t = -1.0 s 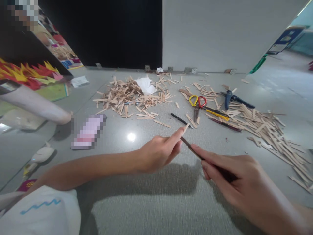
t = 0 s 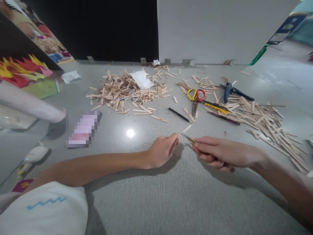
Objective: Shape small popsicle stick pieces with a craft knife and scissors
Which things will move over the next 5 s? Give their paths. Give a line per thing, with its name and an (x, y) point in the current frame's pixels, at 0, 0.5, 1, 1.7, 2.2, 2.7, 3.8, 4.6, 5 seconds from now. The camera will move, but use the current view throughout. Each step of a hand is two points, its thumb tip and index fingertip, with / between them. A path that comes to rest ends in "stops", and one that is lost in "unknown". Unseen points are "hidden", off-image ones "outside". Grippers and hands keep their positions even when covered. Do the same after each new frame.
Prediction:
slim gold craft knife: (195, 142) (188, 144) (191, 143) (192, 142) (194, 146) (217, 124) (226, 129) (202, 151) (203, 155)
small popsicle stick piece: (185, 131) (183, 131) (185, 130) (185, 128) (186, 129) (190, 127) (197, 142) (189, 121) (190, 127)
left hand: (176, 142)/(175, 147) (178, 142)/(174, 148) (179, 138)/(175, 146) (181, 136)/(175, 147) (177, 133)/(175, 143) (186, 134)/(187, 144) (186, 142)/(188, 153) (179, 135)/(175, 143) (176, 139)/(178, 142)
right hand: (185, 149)/(198, 156) (180, 146)/(192, 154) (180, 145)/(193, 153) (182, 144)/(191, 150) (182, 144)/(193, 151) (202, 120)/(201, 126) (206, 133)/(205, 143) (195, 150)/(192, 163) (198, 154)/(202, 172)

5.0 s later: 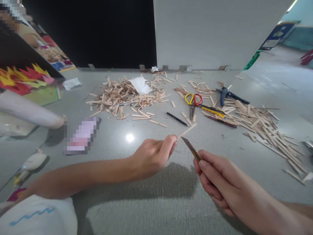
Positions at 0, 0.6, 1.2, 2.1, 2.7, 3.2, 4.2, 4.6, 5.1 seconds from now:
slim gold craft knife: (199, 159) (194, 159) (204, 170) (208, 159) (197, 173) (197, 184) (194, 132) stops
small popsicle stick piece: (186, 132) (187, 138) (188, 139) (186, 137) (184, 146) (180, 139) (188, 132) (175, 150) (182, 152)
left hand: (173, 144)/(176, 147) (175, 149)/(177, 154) (174, 147)/(175, 155) (172, 137)/(172, 147) (176, 146)/(173, 156) (177, 141)/(174, 152) (179, 135)/(181, 137) (170, 143)/(168, 151) (176, 144)/(178, 144)
right hand: (193, 158)/(199, 176) (189, 158)/(196, 171) (185, 155)/(197, 169) (190, 149)/(197, 159) (184, 158)/(185, 165) (181, 170)/(183, 179) (185, 135)/(188, 138) (187, 138)/(184, 133) (185, 138)/(188, 132)

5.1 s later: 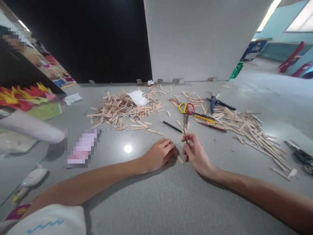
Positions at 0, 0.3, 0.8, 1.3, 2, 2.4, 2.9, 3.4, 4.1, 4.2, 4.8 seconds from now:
slim gold craft knife: (186, 138) (183, 143) (180, 145) (182, 140) (196, 147) (195, 135) (195, 134) (196, 134) (195, 149) stops
left hand: (173, 150)/(176, 151) (174, 150)/(175, 153) (174, 149)/(173, 152) (170, 160)/(174, 151) (172, 164)/(179, 157) (173, 166)/(180, 157) (174, 167)/(181, 157) (173, 166)/(182, 158) (177, 168)/(183, 158) stops
right hand: (181, 144)/(184, 138) (183, 143)/(182, 130) (184, 145)/(174, 135) (184, 139)/(182, 138) (188, 145)/(181, 143) (186, 136)/(184, 136) (189, 131)/(188, 138) (193, 129)/(189, 140) (181, 147)/(177, 148) (182, 145)/(178, 147) (180, 147)/(182, 153)

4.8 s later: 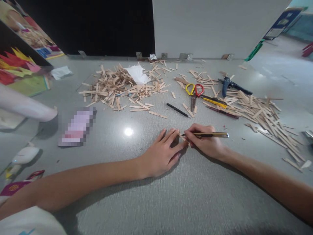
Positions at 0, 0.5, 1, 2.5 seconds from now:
slim gold craft knife: (205, 135) (205, 138) (204, 137) (193, 129)
small popsicle stick piece: (183, 138) (182, 138) (182, 137) (176, 131)
left hand: (180, 154)/(188, 142) (180, 154)/(186, 143) (180, 154)/(187, 143) (174, 150)/(179, 136)
right hand: (185, 132)/(187, 139) (184, 134)/(186, 139) (184, 133)/(185, 139) (177, 126)/(179, 131)

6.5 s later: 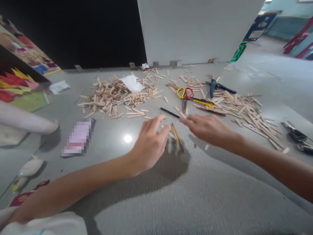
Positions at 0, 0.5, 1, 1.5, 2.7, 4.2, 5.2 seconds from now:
slim gold craft knife: (178, 138) (193, 138) (194, 121) (193, 128) (192, 131) (194, 136) (193, 130)
left hand: (163, 136)/(169, 134) (171, 143)/(176, 136) (173, 147)/(178, 136) (172, 144)/(179, 135) (175, 148)/(180, 135) (175, 151)/(182, 138) (177, 154)/(182, 139)
right hand: (188, 125)/(178, 125) (182, 125)/(180, 128) (174, 124)/(177, 126) (170, 125)/(177, 130) (171, 126)/(183, 133) (174, 129)/(184, 137) (172, 124)/(183, 133)

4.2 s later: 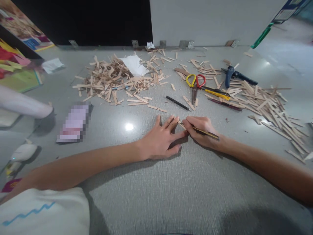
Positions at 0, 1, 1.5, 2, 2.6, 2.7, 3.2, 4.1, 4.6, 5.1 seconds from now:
slim gold craft knife: (202, 131) (201, 124) (201, 124) (200, 128) (203, 128) (209, 127) (208, 112) (209, 112) (206, 125) (207, 126)
small popsicle stick piece: (182, 126) (182, 124) (182, 124) (182, 126) (182, 125) (183, 125) (175, 130) (174, 131) (177, 128) (181, 128)
left hand: (180, 146)/(188, 133) (182, 149)/(188, 133) (182, 149)/(188, 133) (182, 148)/(187, 133) (182, 148)/(188, 133) (183, 149)/(188, 131) (170, 130)/(180, 129) (174, 129)/(173, 130) (177, 144)/(183, 133) (177, 145)/(186, 135)
right hand: (182, 122)/(192, 131) (180, 116)/(191, 127) (181, 116)/(192, 126) (181, 119)/(191, 128) (183, 119)/(193, 130) (186, 115)/(193, 127) (188, 110)/(192, 121) (195, 103)/(193, 118) (182, 120)/(187, 126) (182, 120)/(189, 129)

